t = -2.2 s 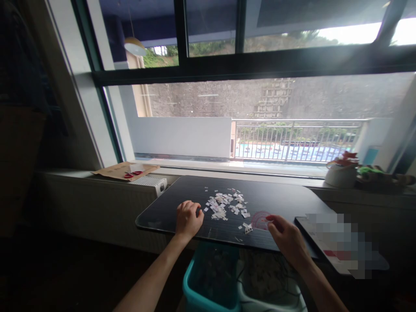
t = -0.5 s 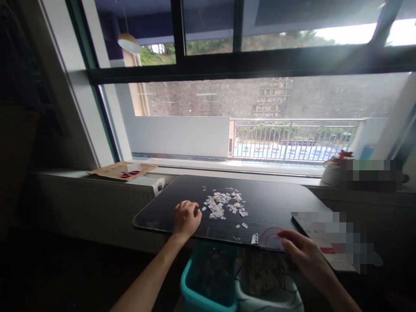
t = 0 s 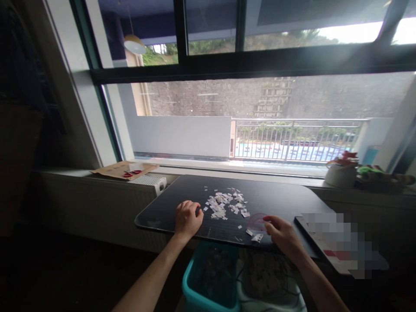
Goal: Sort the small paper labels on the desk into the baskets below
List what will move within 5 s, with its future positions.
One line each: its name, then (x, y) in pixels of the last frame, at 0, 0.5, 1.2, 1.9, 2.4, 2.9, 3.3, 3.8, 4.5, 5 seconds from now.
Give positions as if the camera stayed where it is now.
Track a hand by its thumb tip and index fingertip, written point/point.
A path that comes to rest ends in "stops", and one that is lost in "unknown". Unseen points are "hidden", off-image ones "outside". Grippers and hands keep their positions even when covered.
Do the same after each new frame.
red transparent protractor: (257, 224) (250, 223) (276, 236) (265, 235) (262, 236) (261, 229) (257, 209) (254, 208) (249, 209) (256, 218)
small clump of paper labels: (257, 236) (258, 237) (266, 244) hidden hidden hidden hidden hidden hidden hidden
right hand: (267, 223)/(263, 220) (259, 222)/(255, 219) (288, 237)/(283, 233) (276, 238)/(271, 234) (273, 237)/(268, 234) (269, 229)/(265, 226) (263, 213)/(260, 208) (261, 213)/(258, 208) (257, 214)/(253, 209) (265, 219)/(260, 215)

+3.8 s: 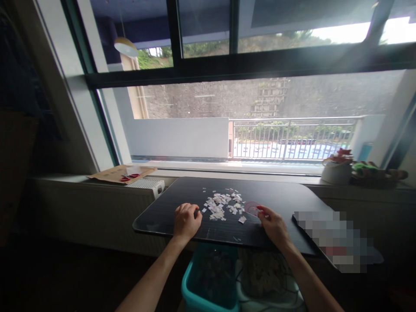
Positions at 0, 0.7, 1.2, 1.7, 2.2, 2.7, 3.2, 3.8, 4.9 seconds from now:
red transparent protractor: (252, 209) (248, 210) (255, 219) (257, 216) (257, 219) (259, 226) (264, 233) (262, 235) (255, 218)
white paper label: (242, 219) (242, 219) (242, 219) (247, 224) (245, 228) (249, 236) (248, 241) (253, 243) hidden
right hand: (259, 213)/(256, 208) (255, 214)/(251, 209) (263, 219)/(258, 216) (264, 218)/(260, 214) (265, 219)/(260, 217) (267, 223)/(262, 222) (274, 233)/(268, 230) (271, 235)/(266, 232) (262, 221)/(258, 217)

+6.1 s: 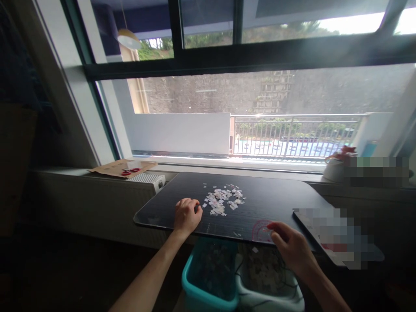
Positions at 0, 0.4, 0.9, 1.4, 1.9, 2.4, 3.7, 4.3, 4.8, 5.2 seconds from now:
red transparent protractor: (263, 231) (252, 208) (237, 200) (224, 204) (251, 210) (255, 211) (259, 217) (264, 221) (273, 227) (270, 230)
left hand: (198, 207)/(199, 207) (198, 207)/(199, 207) (198, 207)/(200, 207) (197, 207)/(199, 207) (198, 207)/(200, 208) (196, 204)/(197, 204) (246, 305)/(247, 302) (196, 196)/(196, 197) (192, 203)/(191, 201) (192, 202)/(191, 202)
right hand: (271, 232)/(266, 228) (259, 211)/(256, 208) (244, 203)/(239, 201) (231, 204)/(224, 205) (259, 217)/(256, 215) (263, 215)/(259, 215) (267, 218)/(262, 220) (272, 219)/(268, 222) (281, 226)/(279, 228) (279, 230)/(276, 231)

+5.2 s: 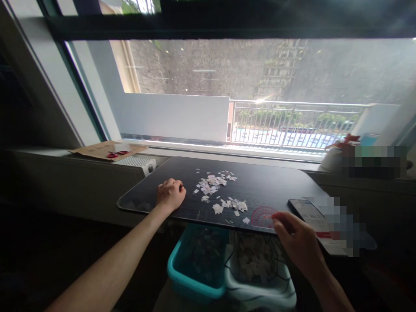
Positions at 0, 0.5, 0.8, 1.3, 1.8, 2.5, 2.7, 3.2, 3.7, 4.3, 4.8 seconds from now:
red transparent protractor: (263, 218) (261, 219) (264, 221) (267, 220) (268, 226) (254, 201) stops
white paper label: (246, 220) (248, 225) (252, 226) (254, 230) (255, 237) hidden hidden hidden hidden hidden hidden
right hand: (273, 218)/(269, 218) (272, 223)/(268, 223) (275, 224)/(272, 223) (277, 228)/(275, 226) (281, 230)/(276, 229) (263, 202)/(259, 195) stops

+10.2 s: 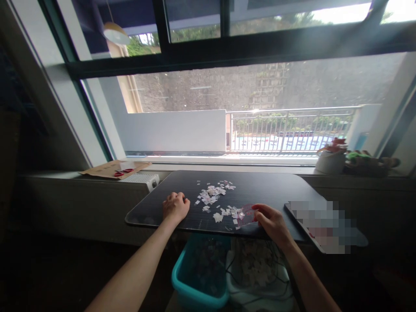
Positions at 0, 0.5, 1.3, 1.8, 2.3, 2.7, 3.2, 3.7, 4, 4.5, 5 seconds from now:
red transparent protractor: (246, 216) (249, 217) (251, 220) (252, 207) (257, 212) (258, 214) (255, 214) (252, 217) (246, 215) (246, 211) (248, 208)
right hand: (255, 212)/(251, 209) (256, 214)/(252, 212) (260, 215)/(255, 214) (260, 208)/(256, 205) (265, 210)/(262, 208) (266, 210)/(262, 211) (261, 212)/(258, 203) (260, 214)/(255, 210) (253, 214)/(249, 210) (252, 210)/(249, 205) (253, 208)/(251, 201)

